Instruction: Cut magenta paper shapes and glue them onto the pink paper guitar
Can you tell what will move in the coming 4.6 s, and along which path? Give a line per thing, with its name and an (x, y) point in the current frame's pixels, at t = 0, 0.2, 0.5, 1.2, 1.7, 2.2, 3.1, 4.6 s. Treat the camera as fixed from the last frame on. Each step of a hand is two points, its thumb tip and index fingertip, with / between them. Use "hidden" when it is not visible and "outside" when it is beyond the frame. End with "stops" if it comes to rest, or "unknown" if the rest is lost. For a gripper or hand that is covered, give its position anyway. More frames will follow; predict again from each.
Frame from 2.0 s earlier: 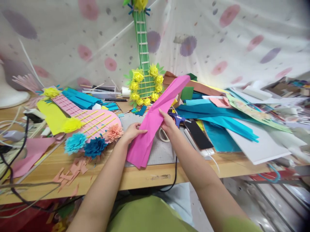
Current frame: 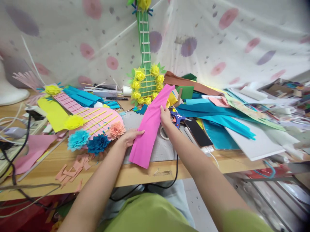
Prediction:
magenta paper strip: (152, 124) (152, 121) (150, 121) (145, 116) (141, 109) (143, 127) stops
green paper guitar with yellow flowers: (146, 67) (146, 67) (146, 67) (146, 67) (146, 67) (146, 67) (146, 67) (158, 63)
white roll: (127, 91) (127, 91) (127, 91) (127, 91) (127, 91) (127, 91) (127, 91) (131, 79)
brown paper sheet: (189, 84) (189, 84) (189, 84) (189, 84) (189, 84) (193, 79) (191, 80) (191, 80)
teal paper sheets: (211, 111) (211, 111) (211, 111) (220, 105) (214, 106) stops
left hand: (148, 133)/(148, 133) (149, 134)/(148, 132) (147, 130)/(146, 130) (144, 127)/(141, 126) (140, 122)/(136, 120) (139, 133)/(138, 130) (140, 130)/(139, 128) (126, 79)/(126, 80)

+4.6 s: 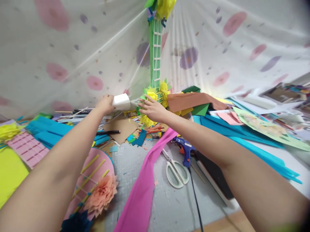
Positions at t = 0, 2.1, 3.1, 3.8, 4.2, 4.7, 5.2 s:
magenta paper strip: (145, 175) (145, 175) (145, 175) (145, 175) (140, 192) (156, 181) (166, 150)
green paper guitar with yellow flowers: (155, 81) (151, 81) (153, 84) (154, 89) stops
white roll: (122, 102) (119, 116) stops
left hand: (116, 103)/(115, 103) (139, 111)/(137, 105) (111, 116)/(112, 112) unknown
right hand: (145, 112)/(139, 111) (170, 105)/(171, 98) (151, 122)/(151, 115) (156, 134)/(154, 131) (169, 149)/(163, 143) (161, 147)/(154, 147) (167, 121)/(167, 118)

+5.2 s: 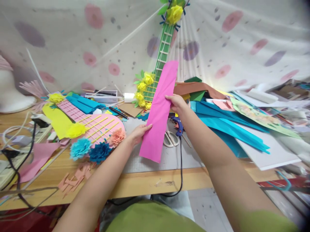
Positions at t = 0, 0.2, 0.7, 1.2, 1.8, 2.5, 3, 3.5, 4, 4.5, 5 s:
magenta paper strip: (160, 111) (162, 110) (159, 109) (157, 115) (157, 112) (157, 115) (165, 114) (165, 106) (162, 106) (163, 109) (164, 112)
left hand: (155, 126)/(156, 129) (159, 130)/(157, 130) (155, 121)/(158, 122) (152, 126)/(157, 128) (152, 133)/(153, 132) (150, 134)/(148, 128) (149, 135)/(150, 129) (140, 123)/(142, 122) (143, 126)/(143, 123) (141, 127)/(141, 124) (144, 129)/(143, 126)
right hand: (165, 97)/(165, 94) (166, 96)/(167, 93) (164, 92)/(164, 91) (156, 125)/(160, 127) (157, 121)/(160, 123) (155, 121)/(154, 121) (174, 101)/(173, 100) (174, 97)/(174, 97) (169, 101)/(169, 100) (164, 126)/(170, 126) (171, 137)/(174, 138)

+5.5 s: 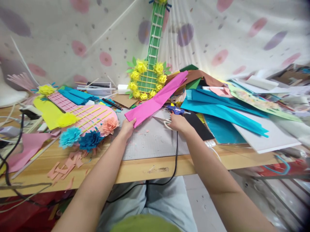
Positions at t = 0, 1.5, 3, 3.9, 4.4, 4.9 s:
white-handled scissors: (166, 122) (145, 122) (144, 121) (146, 124) (144, 120) (142, 120)
left hand: (137, 119)/(136, 114) (132, 117)/(131, 116) (133, 118)/(133, 117) (128, 115)/(129, 116) stops
right hand: (167, 125)/(171, 122) (143, 121)/(147, 133) (140, 118)/(143, 130) (142, 122)/(147, 132) (140, 118)/(144, 131) (137, 120)/(143, 127)

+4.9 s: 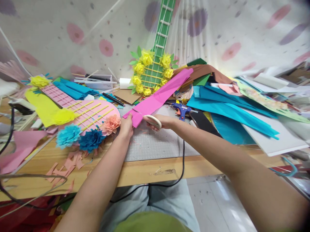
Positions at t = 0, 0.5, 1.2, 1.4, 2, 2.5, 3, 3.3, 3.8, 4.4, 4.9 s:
white-handled scissors: (149, 119) (150, 124) (156, 132) (156, 132) (156, 132) (154, 130) (167, 120) (164, 120) (159, 122) stops
left hand: (132, 113)/(132, 113) (130, 109)/(131, 109) (139, 111)/(139, 110) (137, 111)/(138, 111) (141, 113)/(141, 113) (139, 113)/(136, 111) (136, 110)/(132, 108) (137, 111)/(134, 110) (140, 112)/(137, 109) (140, 114)/(138, 112) (140, 115)/(138, 112)
right hand: (142, 118)/(148, 126) (144, 127)/(151, 131) (145, 117)/(147, 113) (144, 120)/(146, 117) (148, 120)/(152, 118) (156, 134)/(160, 128) (166, 126)/(169, 123) (159, 130)/(164, 125) (158, 130)/(161, 131) (158, 132)/(164, 133) (157, 130)/(160, 132)

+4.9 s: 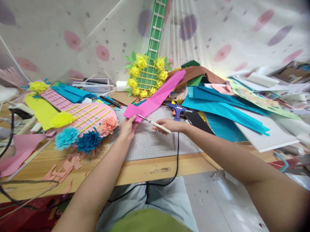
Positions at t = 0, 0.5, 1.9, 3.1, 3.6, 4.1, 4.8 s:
white-handled scissors: (154, 123) (155, 124) (155, 122) (156, 122) (157, 123) (157, 111) (153, 109)
left hand: (136, 116)/(134, 114) (136, 116)/(136, 115) (141, 118)/(141, 116) (142, 118)/(143, 119) (141, 119)/(142, 120) (144, 118)/(142, 119) (138, 118)/(138, 118)
right hand: (152, 130)/(155, 132) (153, 130)/(158, 132) (151, 127)/(155, 131) (153, 126)/(156, 131) (155, 129)/(160, 132) (150, 119)/(153, 116) (151, 122)/(153, 118)

